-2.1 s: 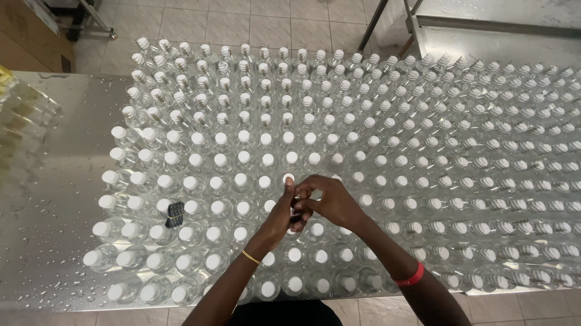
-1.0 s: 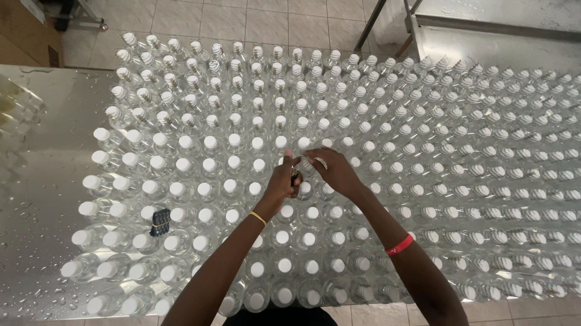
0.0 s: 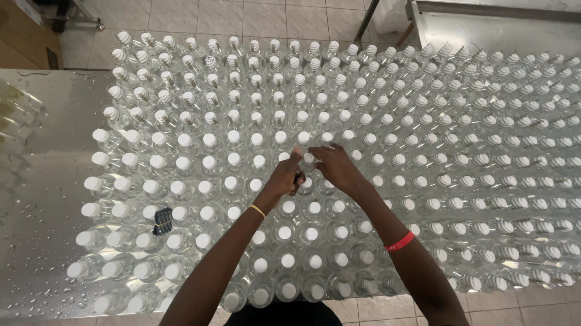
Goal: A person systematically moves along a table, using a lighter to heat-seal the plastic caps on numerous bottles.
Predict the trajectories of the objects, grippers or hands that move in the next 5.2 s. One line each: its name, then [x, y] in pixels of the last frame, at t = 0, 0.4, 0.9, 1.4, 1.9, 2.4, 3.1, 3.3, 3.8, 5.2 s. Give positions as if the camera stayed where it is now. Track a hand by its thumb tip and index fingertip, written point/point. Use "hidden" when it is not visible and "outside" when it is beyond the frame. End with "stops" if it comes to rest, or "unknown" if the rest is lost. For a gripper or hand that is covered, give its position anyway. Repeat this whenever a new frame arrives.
stack of patterned plastic cap seals: [297, 179] [294, 190] [289, 176] [283, 150] [291, 151] [297, 152] hidden hidden hidden hidden
clear plastic cap seal: hidden hidden [295, 157] [298, 125] [304, 134] [304, 137] [305, 136] [304, 136] [306, 134] hidden
left hand: [298, 150]/[308, 162] [285, 151]/[312, 168] [284, 141]/[299, 171] [271, 122]/[291, 132] [283, 123]/[299, 135] [293, 128]/[304, 138] [294, 130]/[302, 143] [294, 131]/[303, 146] [297, 125]/[302, 142] [258, 299]/[297, 306]
right hand: [314, 163]/[308, 150] [293, 182]/[290, 165] [297, 165]/[294, 149] [302, 124]/[297, 117] [309, 134]/[305, 127] [310, 138]/[304, 132] [308, 142]/[305, 135] [307, 143]/[306, 134] [307, 143]/[302, 132] [268, 320]/[264, 313]

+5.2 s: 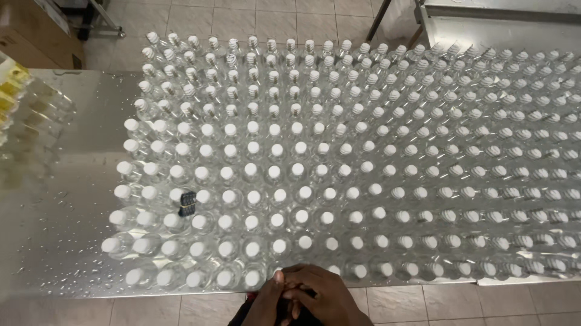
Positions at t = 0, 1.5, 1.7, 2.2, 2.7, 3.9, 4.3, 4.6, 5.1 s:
stack of patterned plastic cap seals: hidden [291, 312] hidden hidden hidden [276, 273] [288, 277] [292, 275] [293, 276]
left hand: [281, 266]/[315, 277] [288, 287]/[302, 271] [296, 291]/[301, 268] [301, 297]/[298, 269] [278, 292]/[296, 271] [268, 250]/[289, 241] [282, 252]/[302, 246] [293, 249]/[293, 286] [293, 245]/[295, 285]
right hand: [289, 289]/[284, 284] [311, 278]/[307, 266] [307, 281]/[306, 270] [308, 283]/[299, 267] [304, 292]/[301, 268] [301, 246]/[295, 235] [308, 252]/[304, 238] stops

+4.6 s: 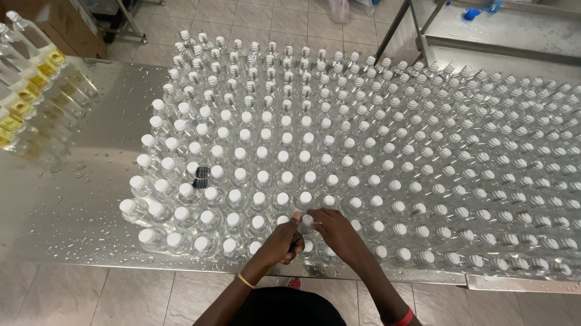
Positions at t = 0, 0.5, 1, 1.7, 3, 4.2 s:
stack of patterned plastic cap seals: [296, 240] [296, 242] [290, 239] [292, 241] [292, 208] [277, 218]
clear plastic cap seal: hidden hidden hidden hidden [305, 194] [291, 198]
left hand: [299, 216]/[297, 250] [299, 213]/[297, 251] [292, 216]/[301, 228] [294, 213]/[322, 215] [294, 180]/[301, 218] [279, 190]/[297, 207]
right hand: [312, 224]/[307, 214] [312, 229]/[308, 215] [312, 229]/[312, 214] [297, 228]/[296, 218] [305, 204]/[303, 192] [297, 199]/[298, 190]

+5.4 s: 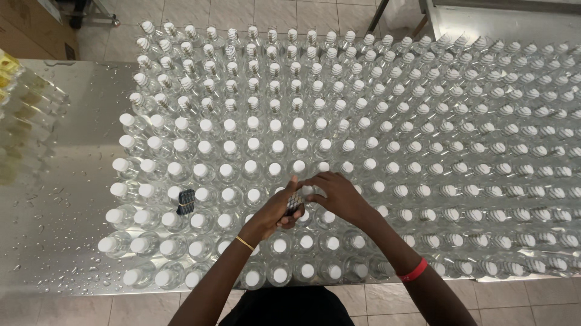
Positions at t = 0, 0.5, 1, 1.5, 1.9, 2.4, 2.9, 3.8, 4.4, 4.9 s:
stack of patterned plastic cap seals: [293, 204] [290, 208] [288, 217] [275, 190] [275, 192] [277, 200] [279, 190] [276, 190] [275, 195] [276, 199]
clear plastic cap seal: hidden hidden hidden [286, 170] [294, 182] [294, 174] [294, 166] [288, 173] [284, 187] [293, 176]
left hand: [294, 174]/[310, 183] [290, 177]/[300, 189] [279, 177]/[308, 185] [264, 165]/[288, 183] [259, 158]/[297, 173] [279, 161]/[303, 185] [272, 162]/[295, 168] [275, 163]/[297, 173] [277, 171]/[294, 189] [284, 178]/[293, 174]
right hand: [305, 198]/[302, 185] [309, 199]/[304, 182] [289, 206]/[284, 182] [298, 169]/[300, 158] [300, 177]/[299, 168] [286, 190]/[287, 182] [299, 170]/[299, 154] [289, 179]/[287, 177] [289, 191]/[286, 188] [300, 171]/[291, 167]

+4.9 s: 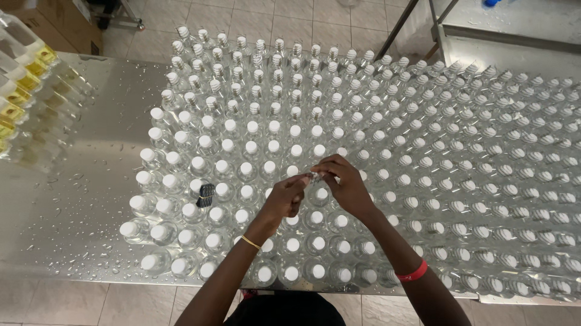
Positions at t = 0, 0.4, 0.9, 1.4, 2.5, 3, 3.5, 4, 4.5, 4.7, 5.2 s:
stack of patterned plastic cap seals: [296, 197] [294, 183] [301, 184] [304, 188] [302, 196] [299, 173] [303, 161] [308, 162] [303, 151] [312, 157] [308, 153]
clear plastic cap seal: hidden hidden hidden hidden hidden [313, 156] [319, 144] [319, 150] hidden hidden hidden
left hand: [306, 178]/[313, 176] [308, 177]/[313, 174] [306, 163]/[312, 168] [313, 167]/[316, 168] [303, 159]/[325, 170] [299, 144]/[319, 160] [301, 135]/[313, 144] [311, 135]/[317, 147] [304, 121]/[312, 136] [307, 119]/[329, 146] [309, 126]/[320, 150]
right hand: [321, 173]/[313, 168] [315, 174]/[316, 157] [315, 166]/[310, 157] [319, 175]/[313, 164] [309, 185]/[305, 174] [322, 157]/[319, 147] [321, 144]/[317, 138] [322, 154]/[318, 140] [319, 141]/[318, 129] [312, 156]/[311, 142] [315, 144]/[311, 136]

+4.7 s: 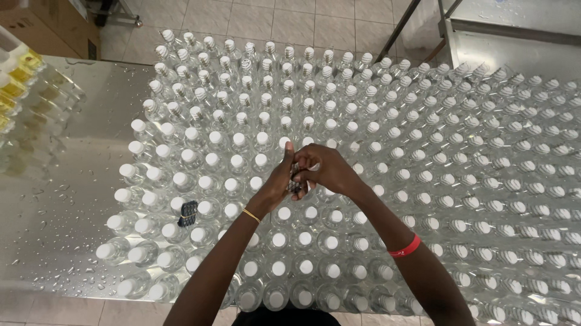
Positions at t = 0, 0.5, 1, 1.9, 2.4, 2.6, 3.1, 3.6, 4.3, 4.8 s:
stack of patterned plastic cap seals: [296, 180] [295, 172] [291, 156] [300, 160] [260, 186] [234, 219] [214, 255] [215, 263] [177, 293] [197, 288]
clear plastic cap seal: hidden [300, 159] [305, 136] [310, 141] [311, 143] hidden hidden hidden hidden hidden
left hand: [289, 139]/[316, 166] [295, 143]/[308, 168] [284, 125]/[300, 138] [301, 127]/[309, 145] [253, 155]/[275, 161] [224, 190]/[254, 186] [198, 228]/[236, 218] [200, 238]/[238, 228] [154, 269]/[198, 251] [172, 254]/[221, 247]
right hand: [298, 177]/[297, 161] [301, 163]/[297, 154] [308, 134]/[302, 126] [312, 147]/[308, 137] [311, 150]/[324, 119] [316, 150]/[327, 117] [335, 145]/[348, 114] [358, 148]/[371, 121] [320, 186]/[323, 150] [212, 277]/[199, 263]

